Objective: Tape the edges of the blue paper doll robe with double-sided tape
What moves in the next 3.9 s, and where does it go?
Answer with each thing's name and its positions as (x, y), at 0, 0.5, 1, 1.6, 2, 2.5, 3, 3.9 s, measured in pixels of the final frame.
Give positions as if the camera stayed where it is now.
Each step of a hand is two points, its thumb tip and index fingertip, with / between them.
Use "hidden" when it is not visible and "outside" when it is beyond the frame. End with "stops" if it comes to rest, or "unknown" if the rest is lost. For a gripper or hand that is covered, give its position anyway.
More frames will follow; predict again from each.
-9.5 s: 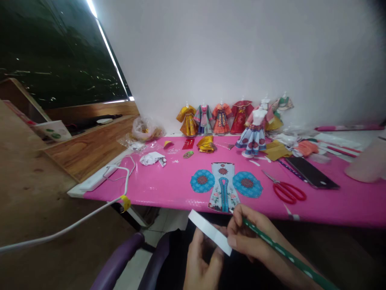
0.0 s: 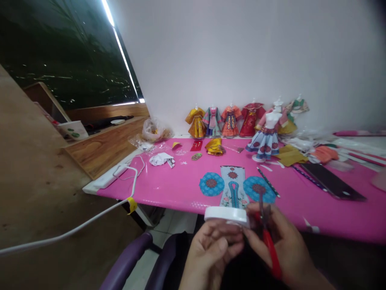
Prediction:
white double-sided tape roll: (226, 217) (232, 238) (206, 220) (209, 222) stops
red-handled scissors: (267, 234) (270, 237) (264, 244) (263, 253) stops
left hand: (226, 242)/(226, 227) (223, 241)/(223, 257) (208, 236)/(207, 247) (211, 238)/(210, 249) (211, 238)/(210, 248) stops
right hand: (247, 224)/(247, 212) (250, 230)/(247, 218) (259, 256)/(246, 232) (255, 273)/(240, 241) (254, 272)/(237, 247) (257, 272)/(236, 244) (258, 272)/(242, 258) (262, 272)/(237, 246)

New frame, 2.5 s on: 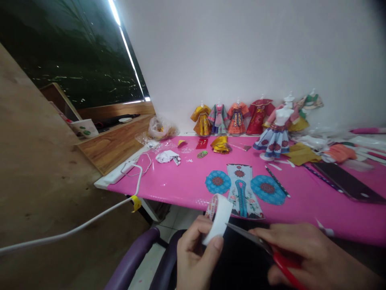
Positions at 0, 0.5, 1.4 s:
right hand: (267, 271)/(245, 242) (267, 271)/(251, 257) (272, 271)/(246, 244)

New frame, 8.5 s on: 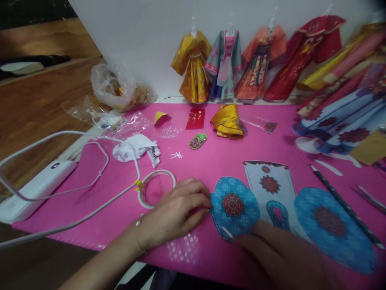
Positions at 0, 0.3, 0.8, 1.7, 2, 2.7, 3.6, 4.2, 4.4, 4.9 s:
small white tape strip: (227, 233) (217, 219) (216, 218) (214, 218) (214, 220) (216, 223) stops
left hand: (207, 208)/(214, 212) (206, 216)/(216, 215) (206, 214)/(213, 214) (206, 213)/(213, 216) (206, 214)/(213, 215) (208, 218)/(216, 220) (208, 217)/(214, 221) (207, 225)/(217, 221) stops
right hand: (252, 245)/(234, 244) (233, 231)/(225, 232) (226, 229)/(226, 236) (228, 222)/(228, 238) (228, 222)/(234, 246) (227, 232)/(224, 238) (229, 230)/(224, 236) (227, 227)/(223, 236) (228, 229)/(226, 238) (233, 225)/(230, 249)

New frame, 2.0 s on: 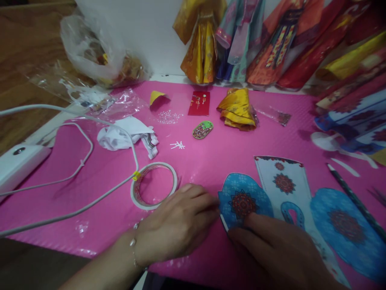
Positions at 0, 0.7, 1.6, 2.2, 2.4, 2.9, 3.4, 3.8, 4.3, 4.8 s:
left hand: (216, 218)/(223, 217) (219, 223)/(226, 223) (219, 222)/(224, 224) (216, 230)/(226, 223) (215, 233)/(226, 224) (215, 232)/(224, 224) (215, 232)/(225, 227) (215, 233)/(224, 227) (216, 231)/(221, 225) (234, 269)/(238, 263)
right hand: (242, 228)/(245, 252) (245, 242)/(232, 241) (247, 241)/(232, 238) (245, 237)/(232, 239) (245, 238)/(236, 241) (250, 232)/(243, 257) (260, 232)/(250, 256) (257, 241)/(243, 262) (238, 224)/(237, 239) (234, 226)/(237, 236)

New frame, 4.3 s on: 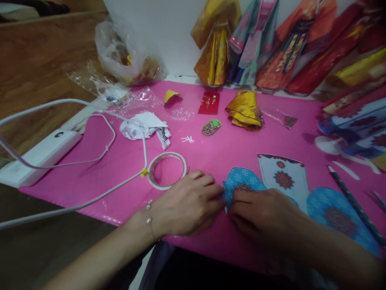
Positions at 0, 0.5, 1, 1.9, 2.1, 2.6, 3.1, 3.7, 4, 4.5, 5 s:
left hand: (217, 211)/(222, 208) (231, 242)/(235, 239) (232, 245)/(234, 243) (231, 247)/(236, 238) (232, 247)/(237, 240) (230, 247)/(236, 240) (222, 223)/(227, 210) (220, 222)/(225, 210) (219, 221)/(223, 207) (219, 222)/(224, 206) (220, 222)/(222, 210)
right hand: (237, 208)/(236, 221) (234, 210)/(235, 219) (234, 210)/(237, 219) (231, 208)/(232, 214) (231, 207)/(231, 214) (231, 207)/(230, 214) (231, 209)/(230, 215) (232, 212)/(232, 220) (231, 212)/(233, 220) (236, 214)/(236, 227) (243, 222)/(239, 235)

